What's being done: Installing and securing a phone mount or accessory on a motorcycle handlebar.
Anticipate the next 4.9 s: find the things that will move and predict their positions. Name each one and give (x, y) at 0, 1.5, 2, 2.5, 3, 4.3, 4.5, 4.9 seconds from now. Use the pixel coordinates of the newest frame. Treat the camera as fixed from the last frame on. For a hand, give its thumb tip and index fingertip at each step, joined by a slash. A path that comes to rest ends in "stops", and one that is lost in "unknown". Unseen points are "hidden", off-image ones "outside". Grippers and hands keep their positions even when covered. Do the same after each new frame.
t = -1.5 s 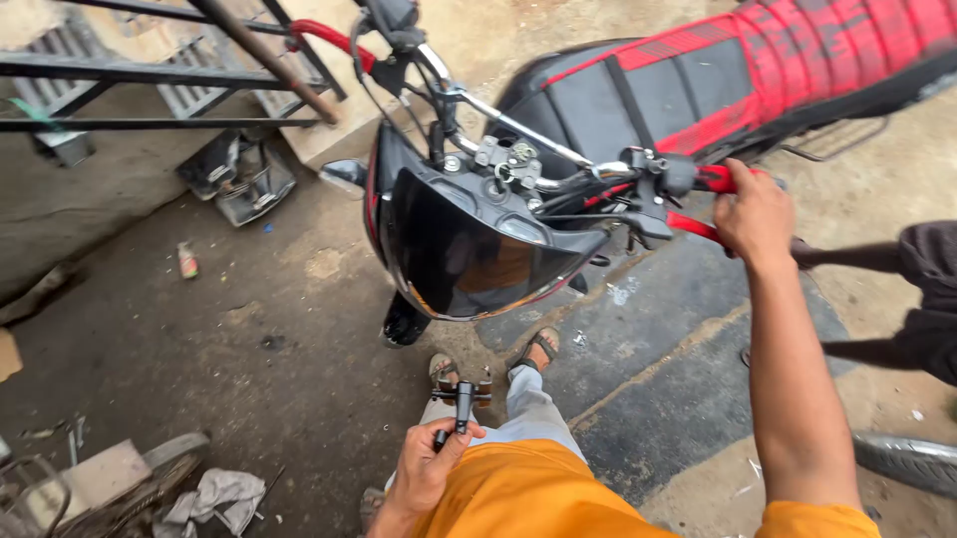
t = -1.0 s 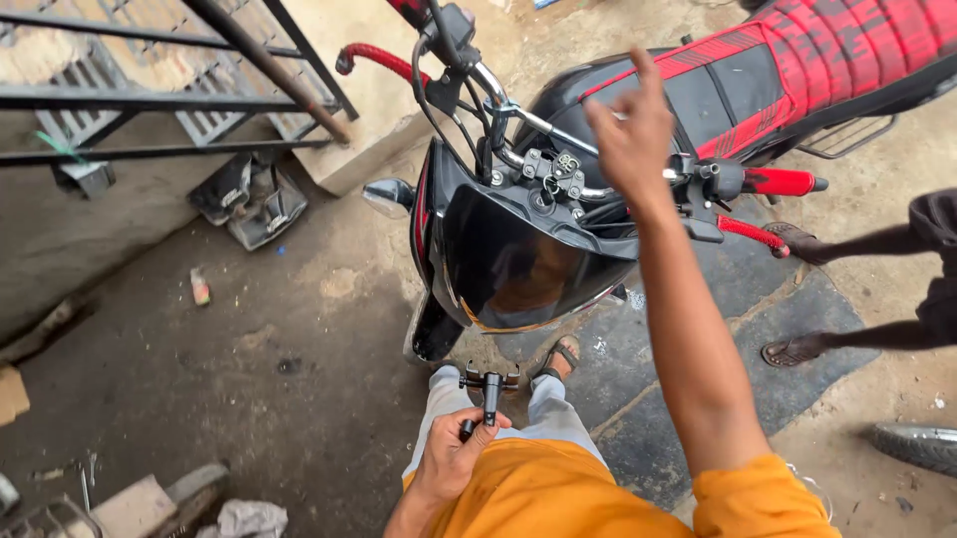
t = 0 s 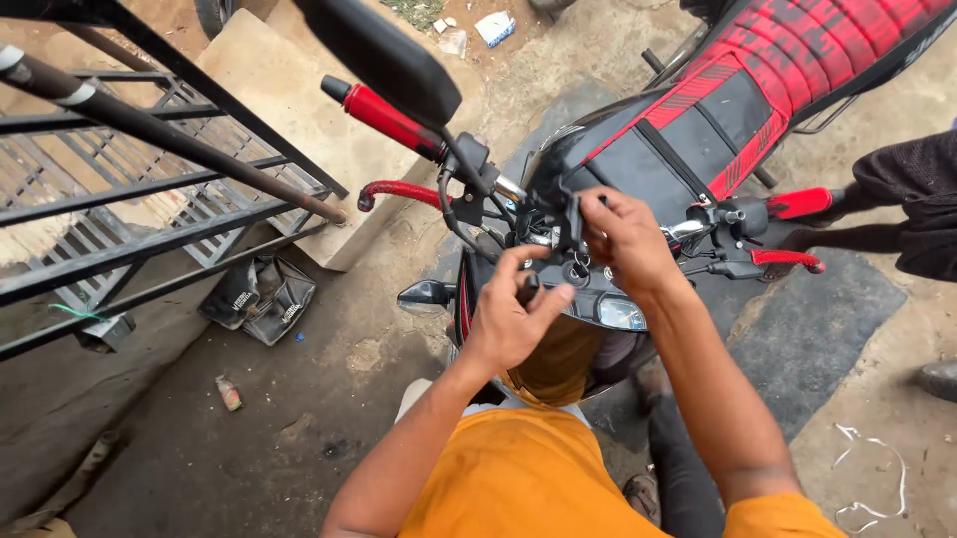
black phone mount cradle: (565, 221) (535, 170) (589, 156) (699, 215) (600, 266) (586, 202) (600, 164) (610, 138)
small black clamp bracket: (528, 291) (528, 253) (529, 271) (559, 281) (533, 275) (455, 208) (475, 192) (526, 158)
left hand: (566, 292)/(550, 265) (530, 243)/(524, 234) (535, 275)/(534, 270) (566, 284)/(565, 281) (535, 298)/(537, 268) (453, 234)/(468, 190) (472, 220)/(484, 174) (522, 179)/(536, 141)
right hand: (589, 202)/(575, 207) (545, 162)/(546, 178) (612, 155)/(619, 167) (722, 217)/(716, 229) (629, 254)/(616, 251) (624, 205)/(609, 206) (635, 156)/(629, 157) (634, 131)/(638, 132)

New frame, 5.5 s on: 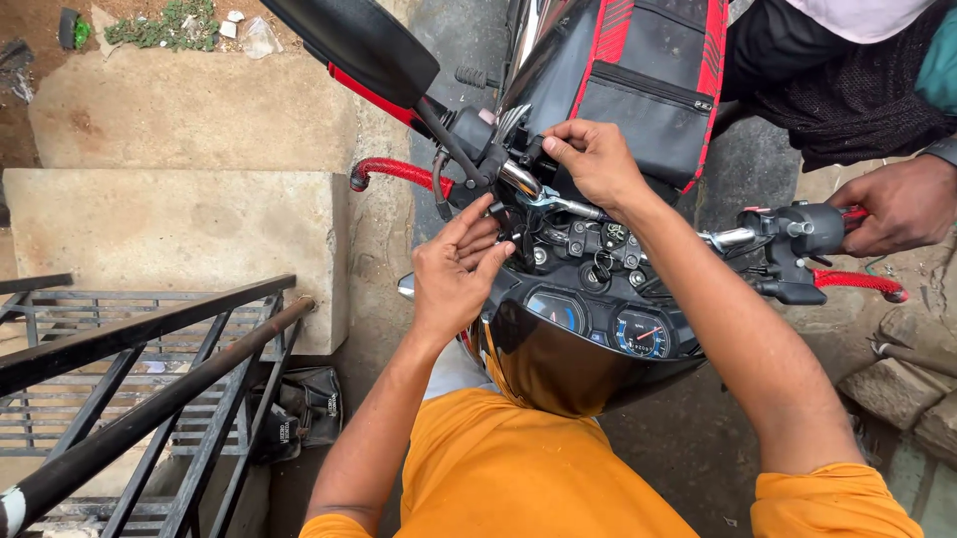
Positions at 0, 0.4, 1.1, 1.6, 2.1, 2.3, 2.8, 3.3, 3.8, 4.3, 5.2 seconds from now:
black phone mount cradle: (528, 148) (519, 153) (517, 156) (517, 157) (518, 157) (523, 154) (661, 309) (615, 326) (600, 193) (542, 135) (566, 205)
small black clamp bracket: (502, 223) (498, 213) (512, 179) (507, 176) (517, 192) (522, 202) (561, 278) (553, 295) (514, 226) (506, 209) (483, 239)
left hand: (509, 248)/(488, 197) (503, 233)/(493, 210) (514, 192)/(503, 173) (512, 193)/(506, 174) (506, 211)/(506, 187) (514, 217)/(521, 200) (532, 275)/(558, 279) (522, 289)/(533, 288) (522, 235)/(505, 229) (512, 214)/(496, 206) (510, 221)/(500, 251)
right hand: (546, 141)/(541, 139) (533, 155)/(529, 154) (529, 166)/(523, 165) (530, 162)/(523, 158) (529, 163)/(522, 159) (538, 149)/(531, 142) (625, 262)/(597, 247) (572, 276)/(565, 285) (599, 127)/(579, 157) (560, 94)/(563, 99) (531, 231)/(537, 242)

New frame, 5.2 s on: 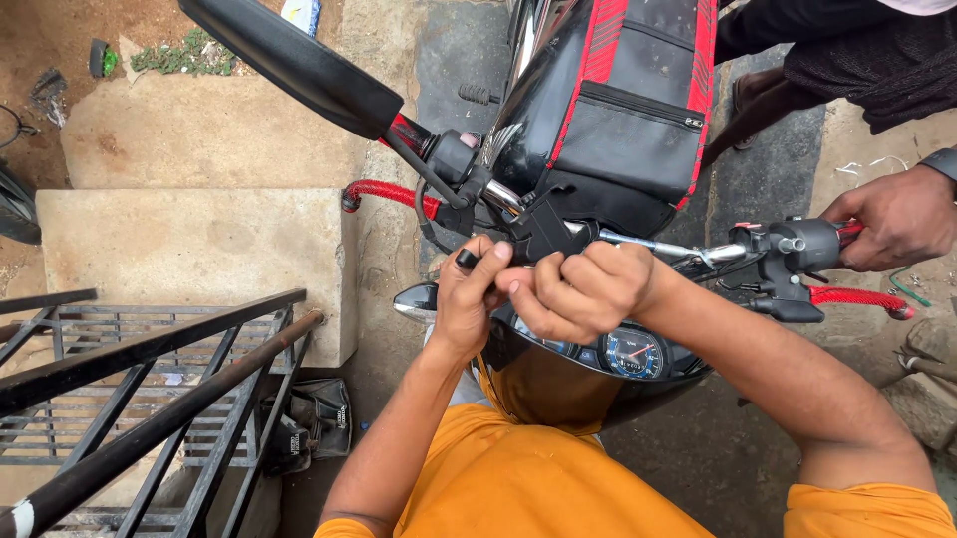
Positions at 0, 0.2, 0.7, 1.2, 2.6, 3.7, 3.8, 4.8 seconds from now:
black phone mount cradle: (544, 233) (531, 280) (545, 243) (534, 216) (581, 301) (536, 155) (535, 157) (519, 166)
small black clamp bracket: (470, 260) (491, 271) (501, 256) (480, 239) (514, 339) (484, 306) (490, 304) (495, 234)
left hand: (496, 243)/(487, 272) (487, 241)/(485, 265) (510, 208)/(502, 249) (513, 221)/(504, 248) (553, 321)/(503, 340) (484, 270)/(493, 297) (480, 263)/(497, 294) (512, 227)/(495, 228)
right hand: (511, 259)/(514, 271) (502, 340)/(502, 327) (577, 249)/(563, 217) (567, 227)/(553, 202) (569, 294)/(536, 283) (557, 179)/(567, 146) (557, 180)/(569, 155) (542, 170)/(514, 158)

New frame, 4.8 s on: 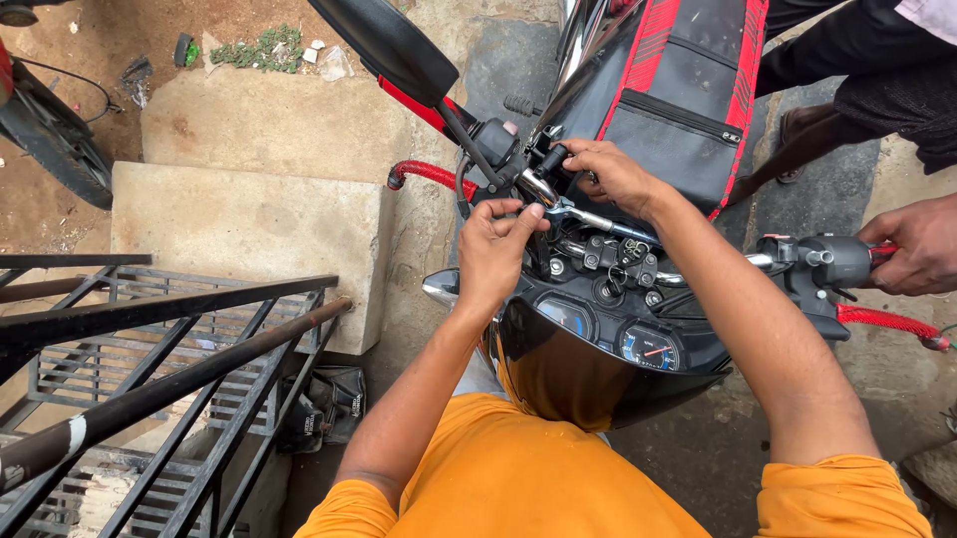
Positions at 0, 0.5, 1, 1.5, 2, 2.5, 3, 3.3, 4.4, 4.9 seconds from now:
black phone mount cradle: (549, 160) (535, 162) (526, 163) (527, 167) (528, 171) (525, 166) (529, 163) (535, 171) (549, 195) (551, 195)
small black clamp bracket: (519, 214) (532, 194) (542, 176) hidden hidden hidden hidden hidden (501, 259) (512, 238)
left hand: (535, 207)/(519, 210) (545, 188)/(527, 178) (558, 181)/(541, 167) (558, 185)/(538, 172) (560, 189)/(540, 172) (554, 182)/(536, 168) (551, 181)/(534, 167) (555, 189)/(538, 169) (510, 247)/(508, 239) (538, 212)/(523, 200)
right hand: (570, 164)/(544, 153) (550, 174)/(531, 168) (541, 188)/(526, 177) (540, 197)/(524, 186) (540, 193)/(526, 187) (541, 194)/(523, 182) (550, 168)/(525, 176) (539, 181)/(523, 182) (543, 203)/(530, 192) (537, 212)/(531, 185)

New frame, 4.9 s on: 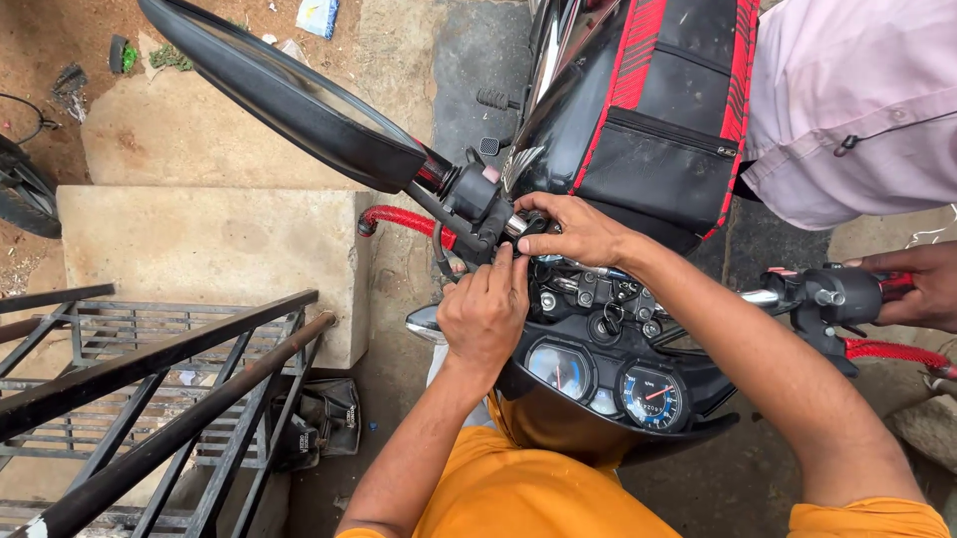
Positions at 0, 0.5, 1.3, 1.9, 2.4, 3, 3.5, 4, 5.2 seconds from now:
small black clamp bracket: (495, 289) (505, 266) hidden hidden hidden hidden hidden hidden hidden
left hand: (522, 256)/(505, 243) (514, 271)/(499, 253) (547, 237)/(568, 211) (529, 244)/(560, 211) (528, 240)/(552, 216) (533, 231)/(548, 206) (545, 227)/(528, 222) (547, 226)/(526, 225) (543, 230)/(523, 228)
right hand: (522, 249)/(513, 211) (519, 248)/(511, 212) (523, 255)/(506, 223) (514, 252)/(505, 223) (513, 254)/(507, 223) (510, 255)/(512, 224) (514, 256)/(517, 218) (515, 256)/(521, 224) (523, 258)/(533, 236)

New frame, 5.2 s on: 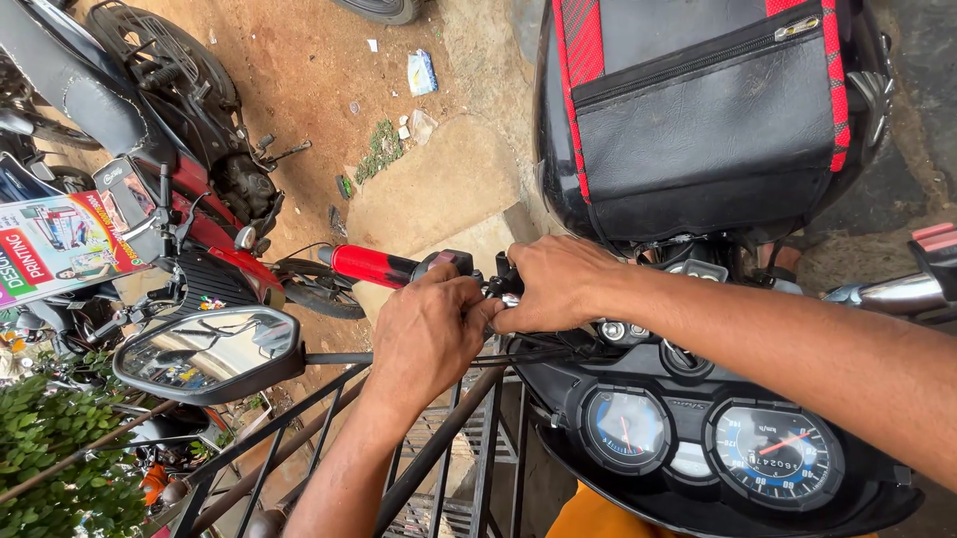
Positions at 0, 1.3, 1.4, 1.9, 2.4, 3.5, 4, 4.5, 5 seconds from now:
left hand: (495, 303)/(475, 308) (491, 313)/(482, 303) (492, 314)/(482, 304) (496, 324)/(489, 306) (500, 315)/(488, 304) (494, 338)/(500, 294) (487, 339)/(503, 296) (495, 339)/(508, 301) (499, 313)/(482, 296)
right hand: (503, 328)/(535, 281) (503, 334)/(536, 279) (503, 334)/(536, 282) (503, 339)/(536, 271) (512, 356)/(533, 267) (512, 357)/(534, 273) (513, 360)/(534, 274) stops

